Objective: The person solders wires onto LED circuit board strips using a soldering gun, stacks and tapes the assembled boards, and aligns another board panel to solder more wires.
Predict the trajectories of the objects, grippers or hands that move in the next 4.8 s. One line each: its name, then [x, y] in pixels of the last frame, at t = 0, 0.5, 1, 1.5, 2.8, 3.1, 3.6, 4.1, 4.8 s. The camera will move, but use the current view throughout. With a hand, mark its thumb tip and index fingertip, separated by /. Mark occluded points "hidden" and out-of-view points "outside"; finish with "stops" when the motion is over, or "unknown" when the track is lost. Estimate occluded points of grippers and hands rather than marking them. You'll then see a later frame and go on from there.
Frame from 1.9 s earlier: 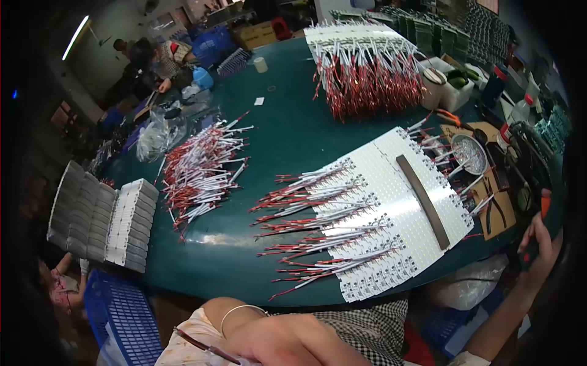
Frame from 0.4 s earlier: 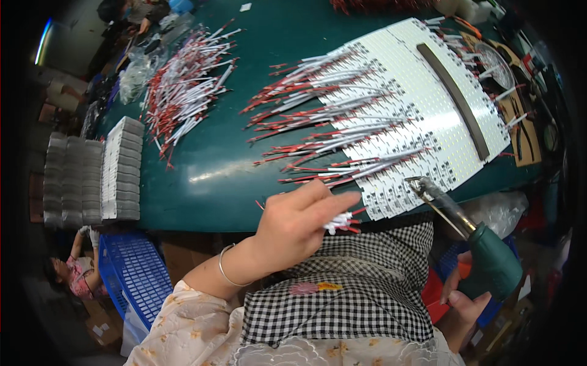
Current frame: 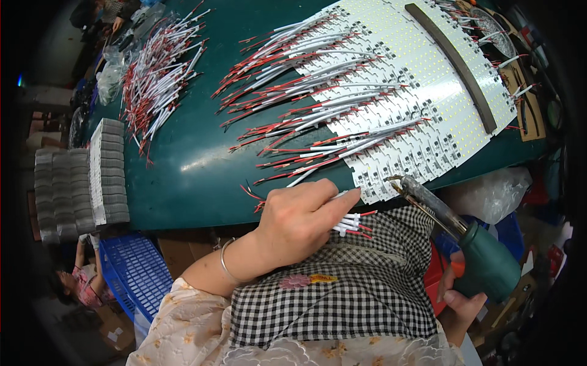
green soldering gun: [474, 241] [458, 238] [449, 236] [470, 233] [453, 256] [483, 238] [488, 230] [484, 225] [476, 235]
bunch of white-sleeved red and black wires: [334, 222] [338, 212] [339, 213] [339, 215] [337, 218] [338, 219] [207, 239] [270, 157] [353, 213]
left hand: [317, 214]/[354, 192] [322, 205]/[353, 187] [321, 205]/[353, 187] [318, 207]/[352, 188] [327, 206]/[354, 196] [325, 208]/[353, 197] [274, 223]/[264, 161] [292, 146]/[295, 136] [333, 197]/[368, 183]
right hand: [446, 293]/[461, 248] [434, 293]/[442, 251] [424, 284]/[439, 244] [442, 287]/[449, 244] [424, 300]/[441, 267] [451, 293]/[460, 252] [454, 288]/[462, 243] [454, 281]/[464, 239] [446, 293]/[457, 249]

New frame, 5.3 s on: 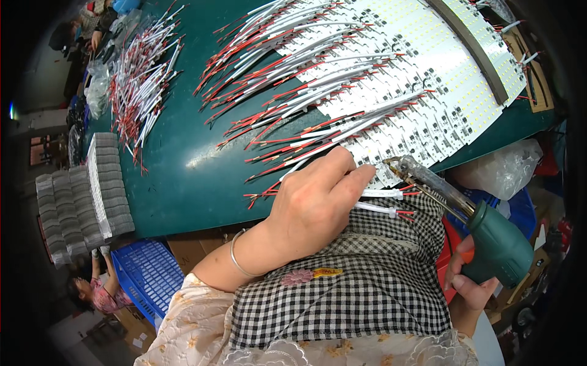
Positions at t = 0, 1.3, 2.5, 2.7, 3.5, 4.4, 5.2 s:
green soldering gun: [483, 220] [498, 224] [470, 246] [491, 234] [506, 223] [496, 217] [481, 221]
left hand: [334, 188]/[369, 168] [340, 187]/[372, 168] [343, 195]/[372, 176] [343, 196]/[373, 176] [338, 177]/[378, 158] [335, 180]/[376, 161] [341, 191]/[380, 161]
right hand: [454, 279]/[463, 238] [464, 283]/[474, 237] [436, 290]/[457, 257] [453, 287]/[465, 249] [469, 282]/[479, 234] [463, 281]/[474, 232] [448, 276]/[463, 233]

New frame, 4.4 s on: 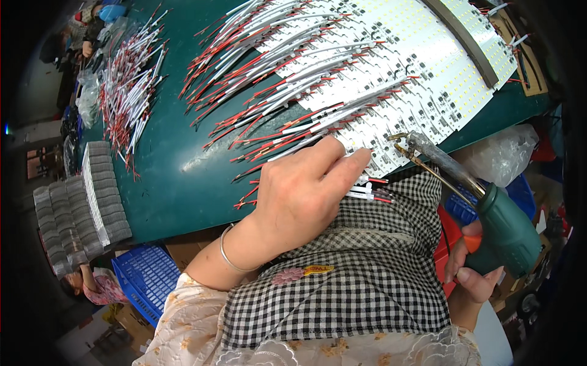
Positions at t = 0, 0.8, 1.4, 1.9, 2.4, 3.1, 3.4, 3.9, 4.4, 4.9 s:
green soldering gun: [493, 205] [478, 210] [503, 214] [488, 225] [480, 225] [502, 221] [516, 226] [500, 218] [498, 213] [492, 209]
bunch of white-sleeved red and black wires: [349, 190] [354, 198] [352, 193] [353, 196] [353, 195] [358, 200] [353, 193] [360, 176] [367, 181] [368, 180]
left hand: [322, 174]/[362, 153] [329, 185]/[366, 153] [333, 176]/[368, 153] [334, 180]/[371, 161] [334, 179]/[369, 162] [345, 183]/[371, 164] [346, 173]/[375, 147] [343, 162]/[378, 136] [339, 167]/[376, 150] [352, 170]/[375, 150]
right hand: [461, 272]/[471, 222] [445, 268]/[459, 224] [467, 273]/[475, 225] [457, 276]/[465, 245] [446, 277]/[462, 231] [465, 279]/[477, 231] [473, 278]/[491, 231] [463, 272]/[477, 225] [463, 269]/[474, 224] [455, 276]/[467, 227]

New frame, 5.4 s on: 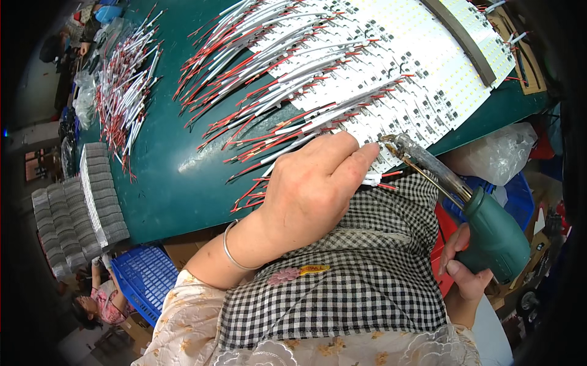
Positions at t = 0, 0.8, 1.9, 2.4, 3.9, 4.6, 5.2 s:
green soldering gun: [481, 209] [496, 222] [509, 216] [512, 212] [488, 201] [487, 199] [499, 196]
bunch of white-sleeved red and black wires: [362, 179] [365, 184] [371, 187] [362, 173] [364, 181] stops
left hand: [346, 163]/[372, 148] [343, 168]/[373, 152] [353, 178]/[377, 158] [347, 153]/[383, 114] [350, 158]/[380, 138] [342, 161]/[382, 136] [356, 154]/[377, 141]
right hand: [447, 263]/[461, 222] [462, 277]/[472, 231] [471, 274]/[482, 226] [474, 273]/[485, 223] [454, 261]/[471, 212] [461, 257]/[470, 215] [471, 261]/[478, 215]

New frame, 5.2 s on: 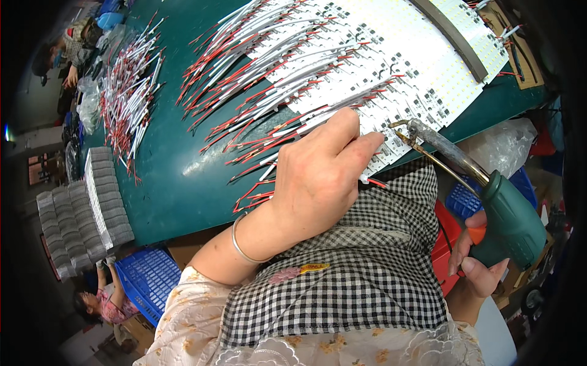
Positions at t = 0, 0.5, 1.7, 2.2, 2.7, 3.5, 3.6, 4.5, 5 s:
green soldering gun: [496, 191] [504, 204] [505, 214] [513, 208] [506, 203] [496, 198] [495, 196] [522, 197] [498, 216]
bunch of white-sleeved red and black wires: [360, 178] [352, 159] [366, 171] [376, 141] [367, 144] [372, 138] [372, 138] [375, 141] [379, 144]
left hand: [352, 153]/[371, 140] [339, 157]/[381, 140] [353, 161]/[379, 146] [361, 148]/[392, 107] [350, 144]/[387, 132] [365, 144]/[389, 128] [367, 144]/[390, 127] [365, 146]/[387, 131] [368, 143]/[394, 133]
right hand: [469, 256]/[475, 211] [471, 266]/[480, 221] [467, 270]/[479, 222] [475, 267]/[487, 216] [471, 263]/[481, 215] [466, 252]/[476, 220] [463, 253]/[474, 222] [483, 258]/[493, 210] [464, 266]/[473, 234]

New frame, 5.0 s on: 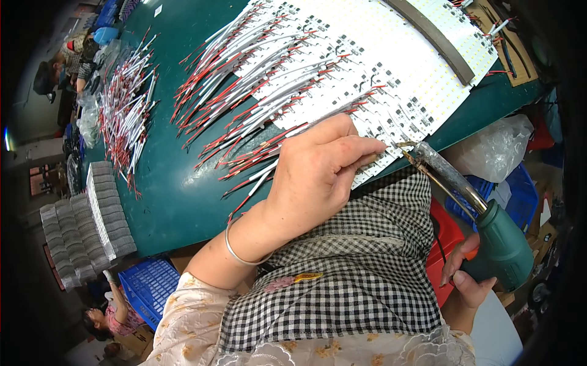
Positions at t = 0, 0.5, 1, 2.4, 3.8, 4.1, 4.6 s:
green soldering gun: [492, 221] [480, 228] [509, 187] [519, 169] [504, 219] [499, 209] [493, 205]
bunch of white-sleeved red and black wires: [367, 155] [373, 155] [270, 182] [270, 182] hidden hidden hidden
small bunch of white-sleeved red and black wires: hidden hidden hidden [88, 133] [374, 184] [378, 182] [379, 183]
left hand: [354, 155]/[379, 145] [359, 160]/[384, 149] [350, 180]/[365, 155] [90, 120]/[94, 116] [344, 172]/[381, 136] [361, 164]/[381, 135] [358, 167]/[382, 138]
right hand: [457, 272]/[467, 239] [446, 270]/[461, 252] [474, 250]/[490, 197] [478, 239]/[499, 183] [471, 274]/[483, 224] [468, 265]/[478, 220] [464, 254]/[474, 233]

